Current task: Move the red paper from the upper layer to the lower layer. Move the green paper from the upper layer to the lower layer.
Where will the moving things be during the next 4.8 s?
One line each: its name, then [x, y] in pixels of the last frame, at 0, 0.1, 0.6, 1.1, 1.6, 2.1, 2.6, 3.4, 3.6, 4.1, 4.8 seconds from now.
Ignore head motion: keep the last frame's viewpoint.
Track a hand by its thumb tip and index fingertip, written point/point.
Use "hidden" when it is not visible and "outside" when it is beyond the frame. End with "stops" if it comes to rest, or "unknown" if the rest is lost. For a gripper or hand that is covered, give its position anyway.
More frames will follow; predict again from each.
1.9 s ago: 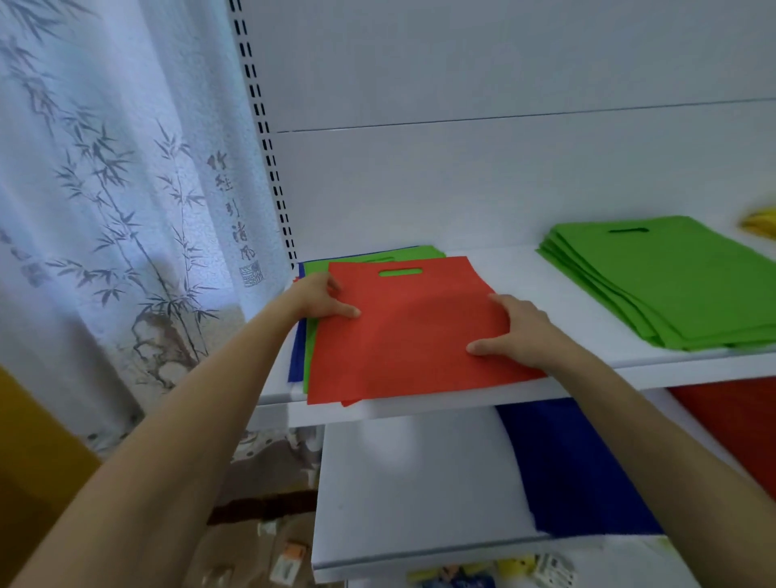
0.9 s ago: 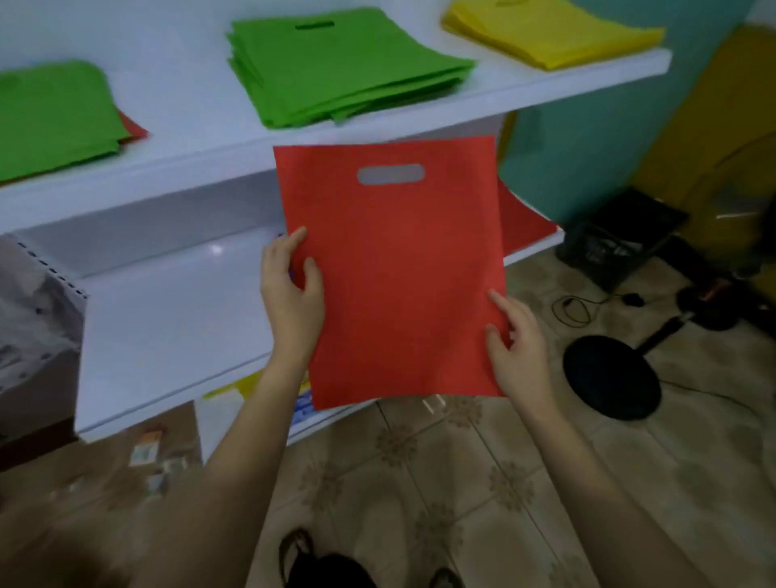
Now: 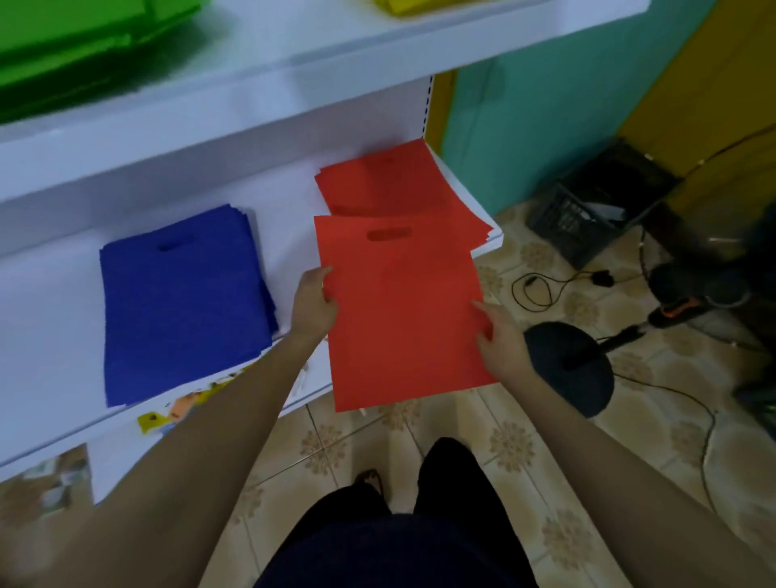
red bag: [404, 309] [406, 276] [402, 213] [385, 198] stops
left hand: [325, 295]/[329, 267] [330, 264]/[331, 243] [351, 215]/[337, 198] [327, 272]/[310, 254] outside unknown
right hand: [481, 330]/[474, 300] [484, 288]/[475, 261] [457, 208]/[446, 188] [427, 273]/[401, 262] [179, 540]/[148, 544] unknown

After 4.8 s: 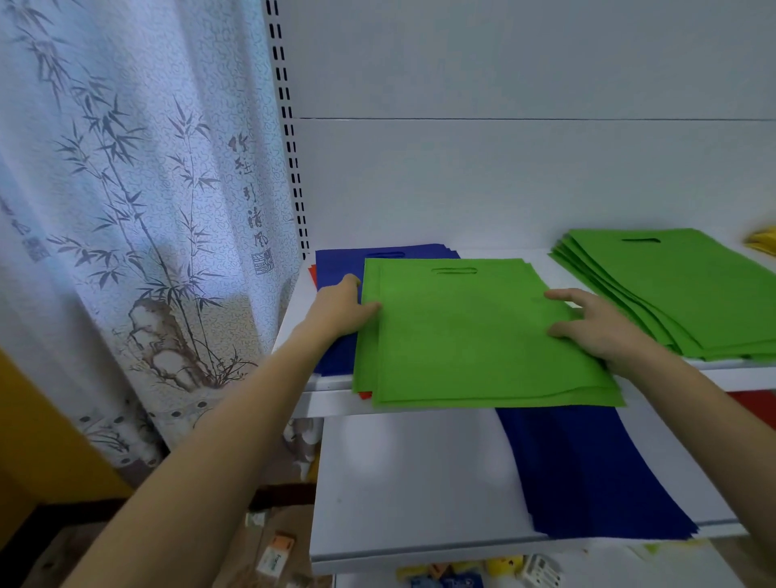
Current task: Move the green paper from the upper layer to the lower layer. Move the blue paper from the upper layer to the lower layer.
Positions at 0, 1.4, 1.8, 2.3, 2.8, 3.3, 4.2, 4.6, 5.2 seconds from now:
small bunch of green bags: [467, 332] [718, 286] [698, 286] stops
bunch of blue bags: [346, 267] [346, 267] [346, 267] [346, 267] [423, 306] [429, 307] [540, 280] [765, 409] outside
left hand: [379, 301]/[357, 285] [623, 263]/[603, 242] [594, 247]/[569, 238] [370, 285]/[352, 272] [378, 324]/[358, 311] [378, 318]/[351, 294] [451, 268]/[423, 235] [594, 340]/[576, 297] outside
right hand: [547, 330]/[542, 295] outside [751, 257]/[746, 222] [510, 299]/[504, 274] [493, 301]/[502, 297] [493, 301]/[500, 299] [639, 309]/[641, 300] outside outside

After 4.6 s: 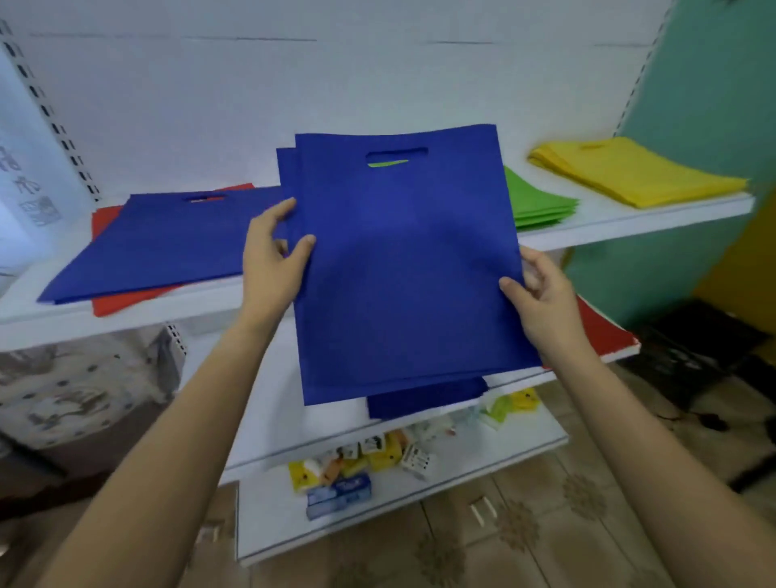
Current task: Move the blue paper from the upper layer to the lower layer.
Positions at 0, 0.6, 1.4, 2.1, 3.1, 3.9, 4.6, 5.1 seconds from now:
bunch of blue bags: [406, 264] [510, 540] [421, 360] [415, 372] stops
bunch of blue bags: [176, 242] [176, 242] [176, 242] [176, 242] [219, 248] [225, 255] [325, 252] [477, 462]
left hand: [308, 235]/[292, 200] [426, 500]/[412, 471] [380, 343]/[370, 331] [381, 341]/[369, 313] [104, 230]/[96, 203] [135, 223]/[126, 206] [217, 227]/[207, 186] [403, 450]/[404, 424]
right hand: [504, 276]/[502, 251] [601, 536]/[589, 493] [465, 352]/[464, 339] [482, 354]/[467, 329] [232, 227]/[265, 203] [263, 227]/[258, 202] [407, 260]/[395, 231] [569, 461]/[551, 435]

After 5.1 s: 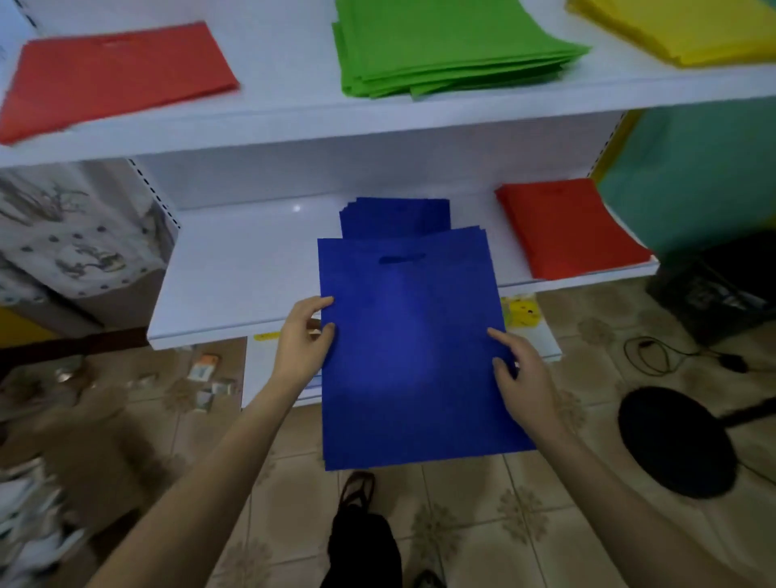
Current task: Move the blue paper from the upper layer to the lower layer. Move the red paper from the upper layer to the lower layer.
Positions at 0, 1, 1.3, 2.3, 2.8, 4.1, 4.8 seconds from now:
bunch of blue bags: [415, 348] [395, 262] [377, 271] stops
bunch of red bags: [115, 79] [115, 79] [115, 79] [166, 108] [168, 118] [500, 128] [607, 287]
left hand: [327, 322]/[332, 299] [355, 259]/[348, 240] [339, 262]/[337, 240] [29, 61]/[7, 45] [55, 77]/[33, 39] [402, 78]/[390, 26] [552, 258]/[546, 238]
right hand: [494, 354]/[482, 327] [445, 272]/[448, 257] [430, 279]/[423, 254] [194, 47]/[207, 34] [189, 58]/[210, 51] [622, 190]/[635, 146] [689, 297]/[685, 276]

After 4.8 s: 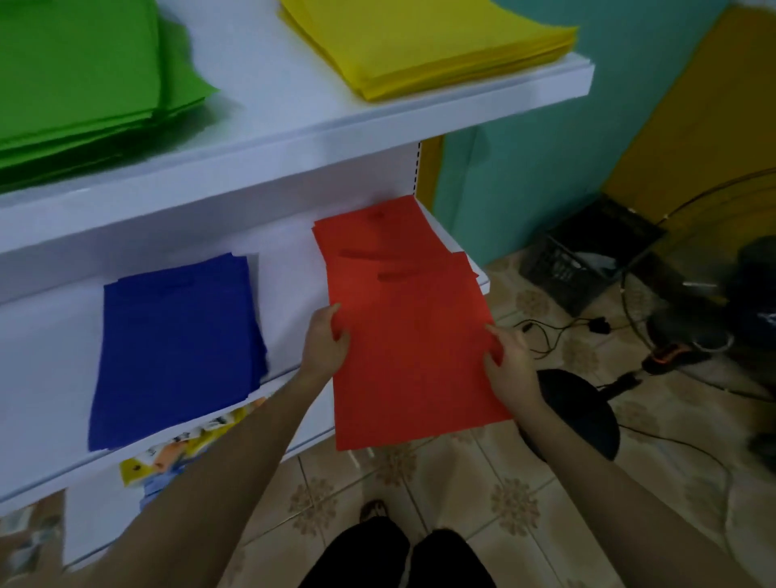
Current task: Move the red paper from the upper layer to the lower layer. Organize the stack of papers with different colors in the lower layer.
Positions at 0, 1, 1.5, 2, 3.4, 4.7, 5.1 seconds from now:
small bunch of green bags: [73, 67] [73, 67] [73, 67] [73, 67] [67, 100] outside outside
bunch of red bags: [412, 349] [392, 270] stops
thick stack of green bags: [97, 109] [97, 109] [97, 109] [97, 109] [87, 135] outside outside
left hand: [343, 329]/[336, 303] [337, 270]/[321, 257] [123, 355]/[96, 326] outside outside outside outside
right hand: [489, 352]/[484, 324] [417, 267]/[404, 264] [240, 355]/[203, 326] outside [99, 0]/outside [53, 94]/[90, 62] [80, 163]/[93, 84]

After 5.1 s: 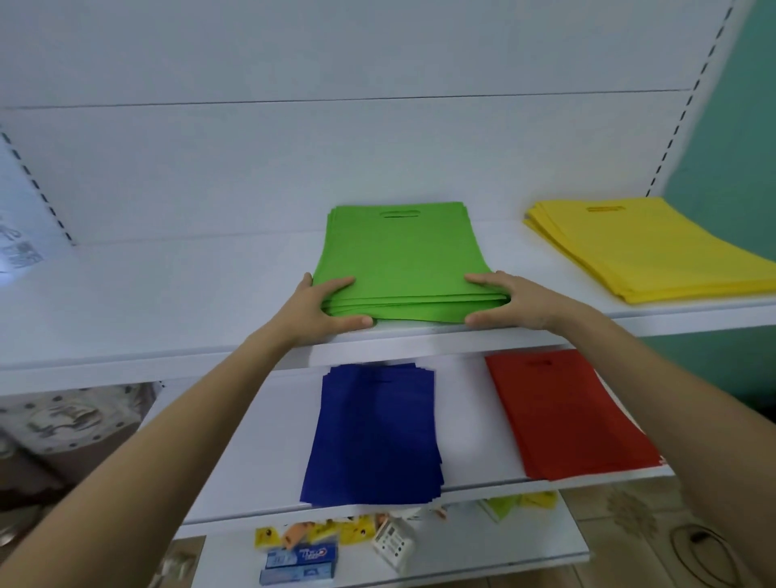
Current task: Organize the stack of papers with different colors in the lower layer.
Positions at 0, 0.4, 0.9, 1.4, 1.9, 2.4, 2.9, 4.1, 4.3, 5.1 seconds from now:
small bunch of green bags: [403, 255] [408, 250] [409, 249] [409, 252] [399, 268] [420, 252] stops
thick stack of green bags: [403, 269] [408, 264] [409, 266] [409, 269] [399, 286] [420, 267] stops
stack of yellow bags: [643, 249] [643, 249] [643, 249] [643, 249] [643, 249] [643, 249] [636, 255] [625, 255] [636, 249] [694, 241]
left hand: [371, 322]/[354, 276] [375, 312]/[350, 265] [382, 309]/[364, 271] [357, 258]/[346, 248] [364, 231]/[341, 227] [432, 204]/[414, 182] [573, 224]/[541, 210] [586, 228]/[549, 221] [598, 240]/[559, 229] [664, 292]/[627, 252]
right hand: [462, 319]/[461, 273] [472, 311]/[470, 265] [477, 302]/[470, 279] [469, 251]/[461, 253] [432, 229]/[434, 218] [480, 215]/[477, 195] [669, 211]/[657, 193] [685, 223]/[670, 212] [716, 234]/[698, 222] [748, 294]/[712, 256]

